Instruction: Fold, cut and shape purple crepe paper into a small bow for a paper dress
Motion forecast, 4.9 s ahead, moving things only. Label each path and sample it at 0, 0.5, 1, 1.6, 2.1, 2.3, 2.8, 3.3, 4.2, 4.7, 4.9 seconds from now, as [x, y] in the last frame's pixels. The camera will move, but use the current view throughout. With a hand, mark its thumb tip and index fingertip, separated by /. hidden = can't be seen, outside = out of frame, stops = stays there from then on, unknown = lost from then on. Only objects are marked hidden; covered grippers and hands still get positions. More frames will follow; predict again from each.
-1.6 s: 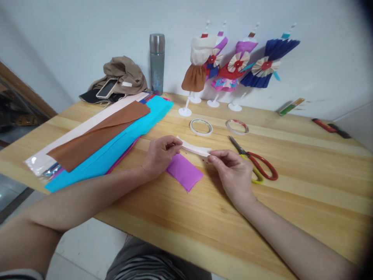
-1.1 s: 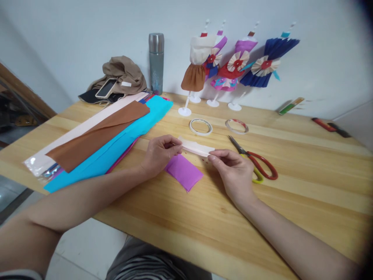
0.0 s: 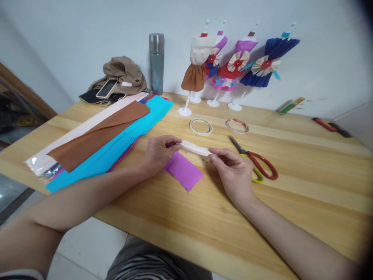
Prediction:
pleated cream crepe paper: [196, 149] [196, 149] [196, 148] [197, 151] [198, 153] [197, 155] [195, 158] [195, 159] [199, 166] [200, 174] [197, 171]
left hand: [180, 146]/[182, 144] [180, 146]/[182, 144] [181, 145]/[184, 143] [179, 146]/[181, 148] [182, 151]/[183, 157] [182, 156]/[183, 158] [180, 159]/[181, 150] [191, 161]/[188, 157] [191, 164]/[187, 171] [197, 174]/[191, 180] [195, 173]/[190, 178]
right hand: [209, 155]/[208, 152] [209, 155]/[209, 150] [209, 154]/[210, 150] [210, 155]/[209, 154] [211, 155]/[212, 157] [210, 155]/[212, 153] [210, 156]/[209, 151] [209, 160]/[202, 152] [197, 170]/[197, 155] [198, 174]/[200, 179] [202, 171]/[204, 178]

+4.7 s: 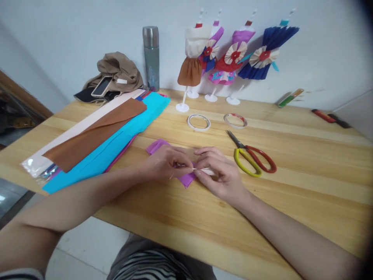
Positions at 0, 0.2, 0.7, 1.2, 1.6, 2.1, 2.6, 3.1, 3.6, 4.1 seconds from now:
pleated cream crepe paper: [197, 170] [194, 167] [196, 167] [193, 167] [193, 154] [187, 156] [188, 153] [182, 143] [175, 138] [186, 155]
left hand: [194, 170]/[188, 176] [192, 169]/[187, 175] [188, 164]/[187, 169] [190, 167]/[188, 170] [179, 147]/[179, 145] [200, 165]/[199, 164] [197, 161]/[194, 165] [184, 139]/[176, 149] [177, 133]/[168, 141] [190, 154]/[182, 159]
right hand: [195, 170]/[197, 175] [199, 167]/[201, 174] [207, 172]/[201, 153] [197, 167]/[197, 173] [202, 159]/[204, 167] [199, 162]/[198, 167] [197, 164]/[197, 167] [205, 155]/[204, 154] [200, 155]/[190, 147] [199, 156]/[195, 149]

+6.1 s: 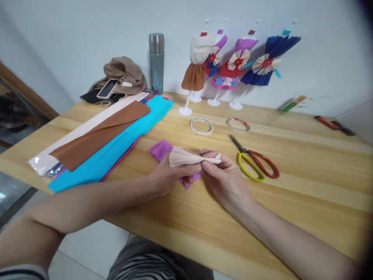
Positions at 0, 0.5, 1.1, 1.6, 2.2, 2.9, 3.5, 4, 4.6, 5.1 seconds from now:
pleated cream crepe paper: [195, 159] [194, 156] [192, 158] [189, 156] [189, 149] [181, 143] [177, 135] [194, 119] [191, 124] [192, 125]
scissors with red and yellow handles: [251, 156] [251, 156] [251, 156] [251, 156] [251, 156] [237, 138] [243, 157] [248, 140] [233, 163] [231, 161]
left hand: [205, 166]/[195, 175] [202, 161]/[199, 169] [208, 168]/[198, 174] [202, 164]/[196, 174] [197, 152]/[191, 164] [191, 146]/[187, 152] [187, 137]/[182, 146] [202, 122]/[198, 130] [199, 124]/[198, 135] [200, 126]/[199, 135]
right hand: [204, 163]/[207, 161] [202, 163]/[205, 161] [201, 161]/[202, 163] [197, 161]/[201, 164] [196, 160]/[203, 163] [229, 155]/[230, 154] [244, 166]/[240, 151] [243, 156]/[232, 136] [231, 175]/[221, 160] [224, 173]/[219, 158]

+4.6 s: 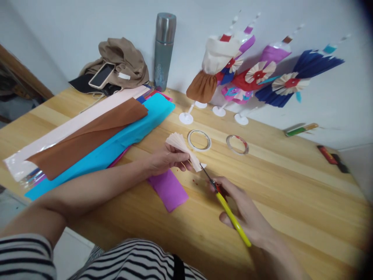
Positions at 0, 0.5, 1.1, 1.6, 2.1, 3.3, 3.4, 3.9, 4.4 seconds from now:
scissors with red and yellow handles: [220, 198] [218, 196] [217, 195] [216, 192] [214, 195] stops
left hand: [193, 157]/[191, 162] [194, 158]/[192, 162] [195, 158]/[191, 162] [194, 158]/[190, 161] [194, 160]/[192, 163] [196, 166]/[193, 168] stops
right hand: [215, 210]/[209, 188] [209, 206]/[207, 188] [207, 198]/[205, 186] [206, 198]/[205, 186] [203, 200]/[207, 192] [202, 200]/[203, 189] [202, 199]/[203, 189] [201, 197]/[203, 190] [201, 195]/[203, 191]

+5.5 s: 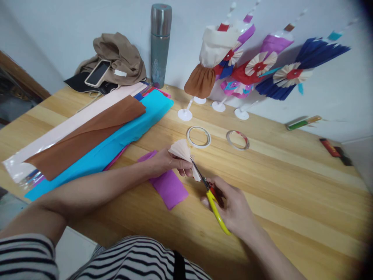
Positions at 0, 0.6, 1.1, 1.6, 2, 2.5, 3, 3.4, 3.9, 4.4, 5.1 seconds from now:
pleated cream crepe paper: [185, 155] [184, 154] [180, 146] [182, 147] [181, 146] [181, 145] [182, 146] [182, 140] [180, 152] [181, 167] [188, 166]
scissors with red and yellow handles: [211, 193] [211, 192] [221, 193] [226, 199] [228, 196] stops
small cream paper scrap: [200, 162] [200, 162] [200, 162] [200, 162] [206, 164] [213, 167] [216, 171] hidden hidden hidden hidden
left hand: [194, 167]/[191, 169] [194, 166]/[191, 170] [188, 153]/[186, 156] [190, 154]/[185, 156] [189, 153]/[184, 154] [188, 152]/[185, 154] [190, 155]/[185, 155] [192, 150]/[187, 150] [191, 163]/[185, 166] [191, 177]/[187, 178] [188, 180]/[183, 180]
right hand: [199, 195]/[201, 188] [199, 193]/[201, 188] [216, 196]/[218, 197] [237, 203]/[220, 193] [203, 182]/[196, 167] [209, 165]/[213, 175] [214, 167]/[214, 165] [221, 166]/[229, 178] [238, 161]/[245, 173] [250, 165]/[243, 156] [193, 183]/[193, 187]

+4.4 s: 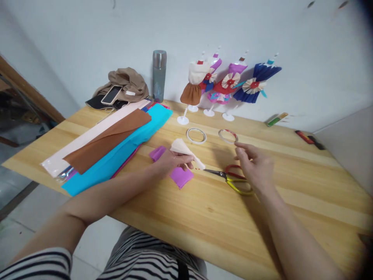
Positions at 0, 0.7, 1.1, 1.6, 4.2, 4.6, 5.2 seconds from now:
purple crepe paper piece: [179, 174] [179, 174] [176, 169] [183, 168] [180, 165] [124, 129] [112, 129]
left hand: [195, 158]/[192, 161] [193, 162]/[190, 164] [166, 154]/[164, 156] [183, 155]/[181, 148] [175, 152]/[173, 152] [122, 120]/[117, 114] [142, 146]/[142, 138]
right hand: [239, 149]/[234, 145] [197, 162]/[198, 168] [195, 155]/[196, 156] [189, 168]/[190, 155] [204, 161]/[203, 166] [215, 158]/[210, 157] [227, 171]/[227, 169]

